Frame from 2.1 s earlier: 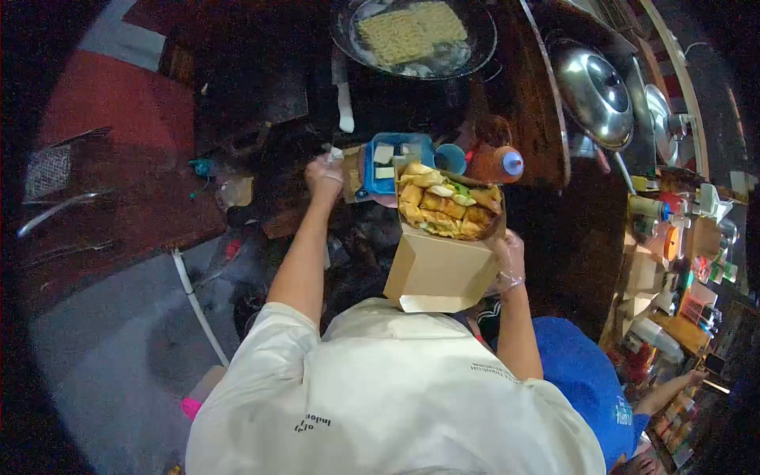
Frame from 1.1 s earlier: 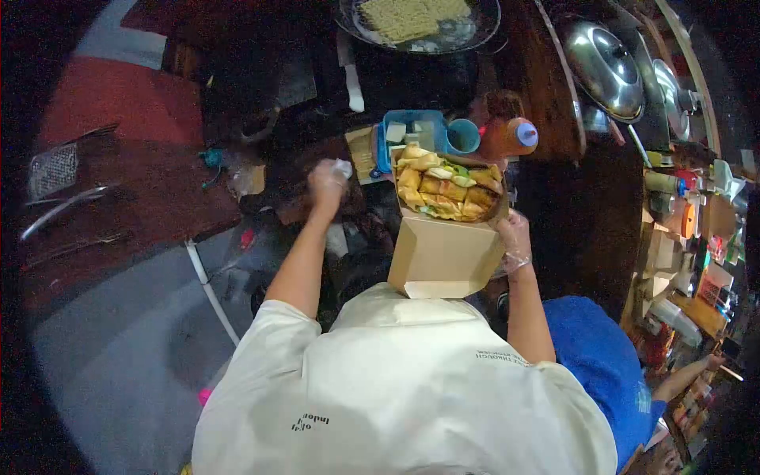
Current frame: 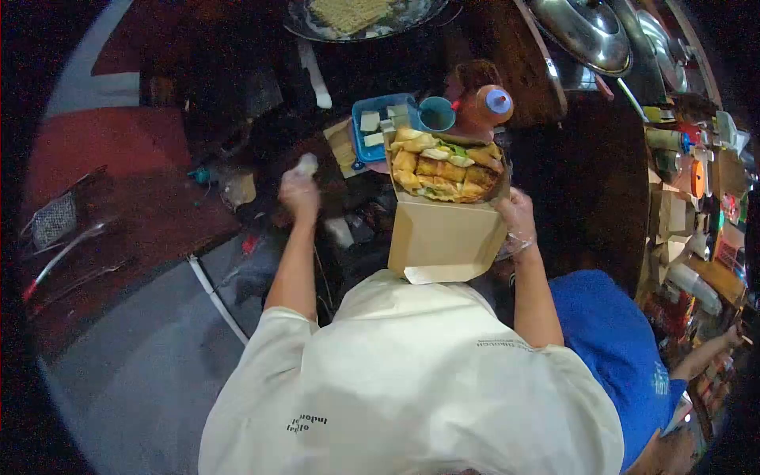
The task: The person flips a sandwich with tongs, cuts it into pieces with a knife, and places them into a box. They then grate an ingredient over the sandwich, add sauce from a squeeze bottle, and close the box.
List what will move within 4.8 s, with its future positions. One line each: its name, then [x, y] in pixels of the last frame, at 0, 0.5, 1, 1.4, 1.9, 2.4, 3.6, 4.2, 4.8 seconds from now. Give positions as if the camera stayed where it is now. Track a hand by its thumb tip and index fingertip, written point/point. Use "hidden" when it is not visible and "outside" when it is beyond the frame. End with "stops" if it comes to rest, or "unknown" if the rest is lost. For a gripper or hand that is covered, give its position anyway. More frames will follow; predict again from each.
cardboard takeaway box with sandwich pieces: [446, 196] [442, 197] [441, 199] [439, 199] [418, 188] [406, 179] stops
crumpled white tissue: [306, 165] [296, 175] [327, 134] [340, 150] [477, 128] stops
left hand: [303, 175]/[302, 173] [301, 183]/[298, 184] [324, 141]/[321, 145] [334, 157]/[330, 154] [374, 201]/[375, 183] [393, 202]/[387, 183] [404, 160]/[392, 146] [399, 164]/[388, 163] [450, 150]/[439, 143]
right hand: [495, 199]/[489, 196] [495, 201]/[491, 201] [493, 201]/[489, 202] [496, 200]/[490, 198] [482, 178]/[494, 182] [467, 173]/[477, 178] [462, 151]/[458, 137] [455, 143]/[445, 133] [517, 185]/[512, 174]

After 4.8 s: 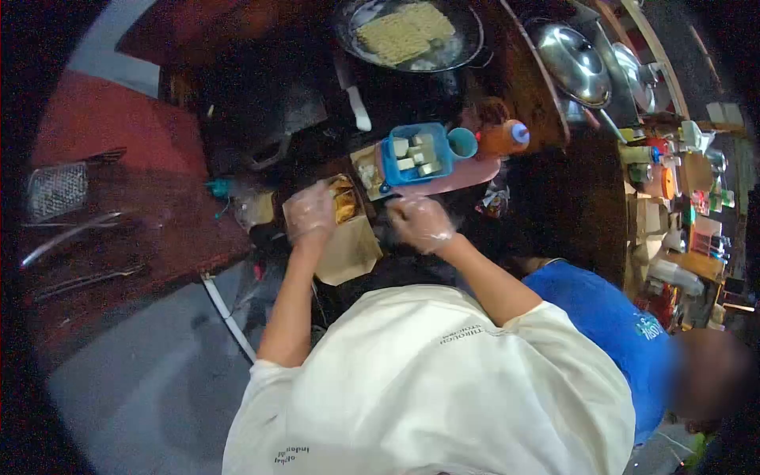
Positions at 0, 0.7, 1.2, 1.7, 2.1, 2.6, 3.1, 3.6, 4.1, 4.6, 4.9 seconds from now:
cardboard takeaway box with sandwich pieces: [337, 222] [301, 226] stops
small white cheese block: hidden [413, 147] [244, 237] [226, 304] [219, 296] [220, 293] [211, 217] [270, 205] [287, 197] [296, 201] [296, 195]
flat metal hand grater: [57, 190] [57, 190] [57, 190] [57, 190] [52, 192] [43, 175] [239, 210] [295, 202] [289, 200] [298, 192] [301, 196]
left hand: [330, 190]/[325, 186] [410, 154]/[395, 147] [259, 249]/[252, 232] [227, 312]/[224, 295] [216, 305]/[216, 287] [215, 302]/[216, 280] [214, 224]/[212, 207] [280, 204]/[268, 193] [290, 205]/[283, 187] [298, 209]/[295, 194] [297, 199]/[294, 185]
right hand: [396, 213]/[393, 204] [435, 191]/[437, 189] [219, 163]/[211, 156] [54, 230]/[54, 185] [55, 204]/[59, 194] [41, 183]/[46, 170] [245, 230]/[244, 216] [308, 232]/[307, 231] [280, 220]/[290, 230] [298, 225]/[300, 222] [303, 226]/[308, 227]

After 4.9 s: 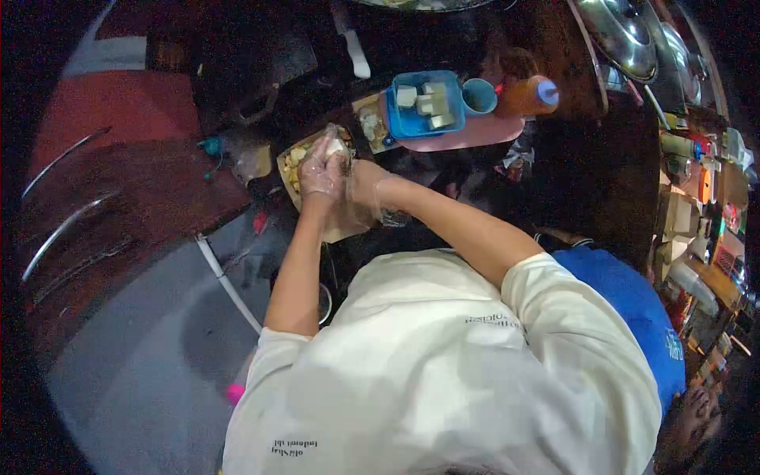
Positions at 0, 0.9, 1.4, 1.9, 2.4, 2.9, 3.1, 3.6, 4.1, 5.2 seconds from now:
small white cheese block: [336, 148] [316, 144] [323, 167] [316, 149] [316, 184] [304, 157] [295, 156] [300, 173] [293, 160] [287, 172]
flat metal hand grater: [344, 151] [340, 161] [329, 160] [333, 161] [317, 169] [319, 168] [315, 168] [307, 169] [307, 173] [296, 173]
left hand: [338, 154]/[333, 135] [320, 148]/[309, 134] [327, 180]/[311, 155] [322, 157]/[306, 135] [319, 191]/[302, 169] [310, 165]/[295, 147] [302, 164]/[289, 148] [302, 180]/[290, 159] [298, 168]/[287, 148] [290, 176]/[281, 160]
right hand: [347, 189]/[352, 190] [352, 199]/[346, 188] [335, 205]/[334, 196] [346, 207]/[346, 195] [322, 218]/[327, 207] [325, 212]/[337, 207] [329, 208]/[336, 205] [311, 210]/[319, 202] [316, 214]/[321, 209] [302, 212]/[312, 209]

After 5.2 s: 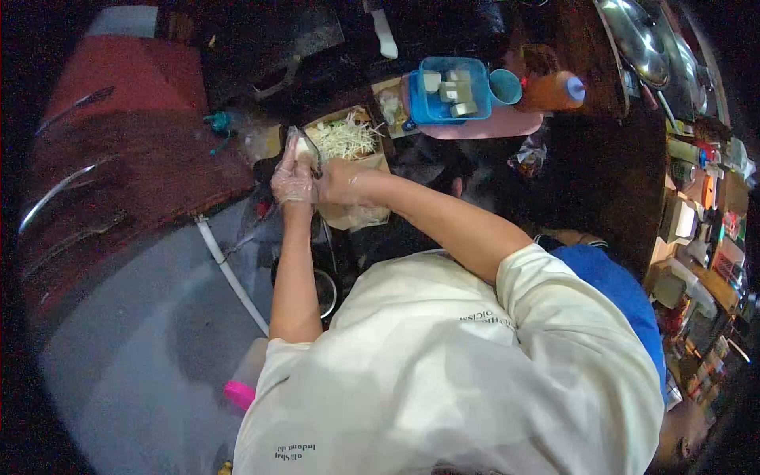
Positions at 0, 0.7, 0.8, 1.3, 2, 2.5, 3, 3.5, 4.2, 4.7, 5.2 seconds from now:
small white cheese block: [303, 150] [296, 141] [295, 139] [316, 164] [353, 156] [351, 136] [323, 155] [315, 171] [312, 179] [306, 160] [301, 138]
flat metal hand grater: [311, 152] [312, 153] [312, 151] [316, 148] [351, 139] [356, 137] [345, 149] [319, 160] [309, 163] [311, 158] [315, 151]
left hand: [306, 155]/[297, 137] [301, 145]/[293, 129] [299, 142]/[291, 125] [322, 171]/[307, 155] [353, 163]/[347, 144] [353, 143]/[350, 124] [332, 154]/[325, 141] [317, 174]/[310, 160] [315, 180]/[310, 168] [304, 160]/[299, 152] [301, 138]/[296, 135]
right hand: [320, 192]/[330, 191] [328, 195]/[333, 190] [330, 191]/[336, 188] [335, 199]/[342, 195] [356, 192]/[361, 184] [362, 196]/[371, 188] [359, 200]/[368, 200] [342, 214]/[343, 211] [328, 210]/[333, 208] [332, 211]/[334, 207] [332, 197]/[339, 194]

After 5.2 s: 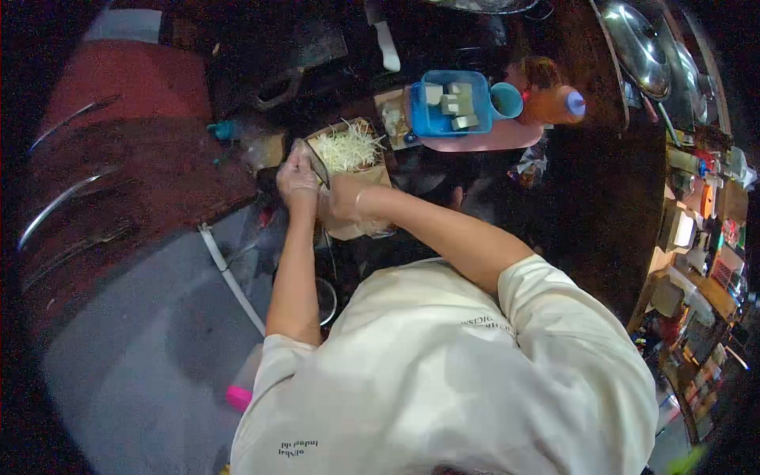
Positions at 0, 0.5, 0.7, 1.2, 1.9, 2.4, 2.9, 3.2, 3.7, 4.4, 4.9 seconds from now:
small white cheese block: [304, 150] [294, 154] [287, 157] [345, 146] [327, 135] [318, 145] [340, 145] [326, 141] hidden hidden hidden
flat metal hand grater: [317, 164] [356, 162] [353, 159] [355, 168] [362, 174] [359, 175] [358, 174] [360, 177] [395, 179] [431, 156] [252, 127]
left hand: [304, 150]/[299, 146] [294, 167]/[300, 165] [286, 166]/[290, 159] [329, 149]/[342, 140] [327, 141]/[334, 132] [316, 153]/[323, 139] [334, 151]/[338, 137] [329, 152]/[330, 138] [333, 149]/[334, 140] [389, 135]/[377, 119] [348, 195]/[339, 163]
right hand: [334, 211]/[341, 207] [374, 203]/[379, 200] [388, 207]/[385, 197] [398, 192]/[394, 173] [409, 188]/[407, 179] [403, 183]/[409, 177] [402, 179]/[407, 177] [405, 180]/[407, 176] [446, 179]/[445, 174] [475, 159]/[473, 157] [376, 176]/[379, 184]

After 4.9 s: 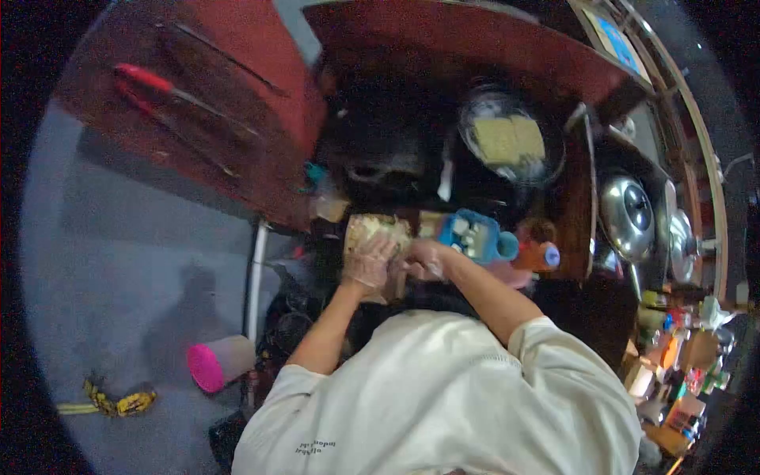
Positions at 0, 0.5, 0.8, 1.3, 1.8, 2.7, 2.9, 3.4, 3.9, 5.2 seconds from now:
flat metal hand grater: [374, 189] [268, 94] [237, 17] [232, 20] [240, 37] [236, 31] [241, 30] [232, 46] [260, 19] [260, 19]
orange sauce squeeze bottle: [536, 255] [536, 255] [536, 255] [536, 255] [536, 255] [536, 255] [536, 255] [536, 255] [538, 256] [415, 178]
left hand: [380, 261]/[385, 238] [280, 116]/[276, 120] [247, 28]/[248, 34] [247, 40]/[239, 44] [248, 51]/[245, 54] [245, 41]/[241, 46] [250, 40]/[243, 46] [256, 68]/[238, 65] [388, 241]/[387, 231] [447, 192]/[430, 163]
right hand: [403, 258]/[402, 265] [433, 193]/[400, 215] [427, 234]/[406, 239] [426, 253]/[413, 256] [424, 269]/[412, 272] [435, 283]/[423, 284] [437, 287]/[427, 288] [443, 290]/[434, 289] [537, 266]/[560, 269] [490, 270]/[484, 271]

